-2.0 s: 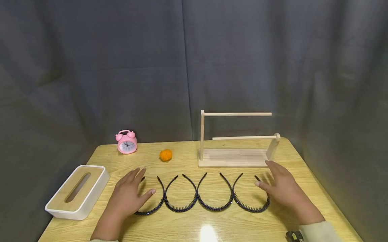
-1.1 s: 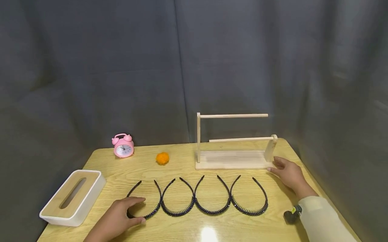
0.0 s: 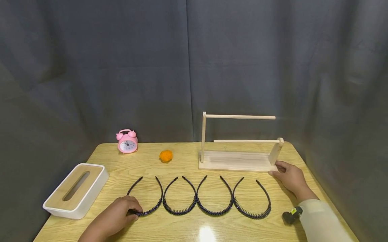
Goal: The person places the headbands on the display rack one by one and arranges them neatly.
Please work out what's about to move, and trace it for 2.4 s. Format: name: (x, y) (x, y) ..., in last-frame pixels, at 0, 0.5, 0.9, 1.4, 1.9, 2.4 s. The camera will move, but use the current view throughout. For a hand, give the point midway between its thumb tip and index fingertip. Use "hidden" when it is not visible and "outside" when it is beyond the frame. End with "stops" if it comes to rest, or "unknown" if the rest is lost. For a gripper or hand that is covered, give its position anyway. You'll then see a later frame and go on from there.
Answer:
black toothed headband: (145, 198) (147, 193) (153, 172) (170, 166) (196, 155) (226, 142)
left hand: (145, 210) (148, 201) (152, 182) (167, 171) (191, 153) (219, 142)

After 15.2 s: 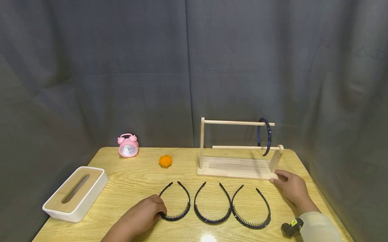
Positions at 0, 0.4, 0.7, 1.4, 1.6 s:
black toothed headband: (175, 204) (173, 196) (193, 181) (241, 121) (248, 118)
left hand: (167, 211) (170, 203) (189, 190) (237, 134) (244, 128)

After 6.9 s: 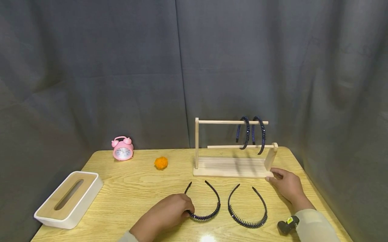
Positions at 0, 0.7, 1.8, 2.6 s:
black toothed headband: (203, 204) (209, 188) (221, 122) (234, 114)
left hand: (192, 210) (198, 195) (219, 134) (232, 128)

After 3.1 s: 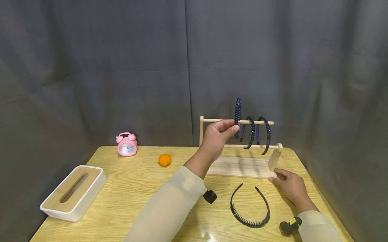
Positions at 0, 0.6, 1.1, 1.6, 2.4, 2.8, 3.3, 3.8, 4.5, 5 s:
black toothed headband: (238, 118) (236, 128) (235, 132) stops
left hand: (237, 125) (236, 131) (236, 134) (237, 133) (237, 134) (236, 134) (235, 134) (226, 149) (236, 210) (231, 206)

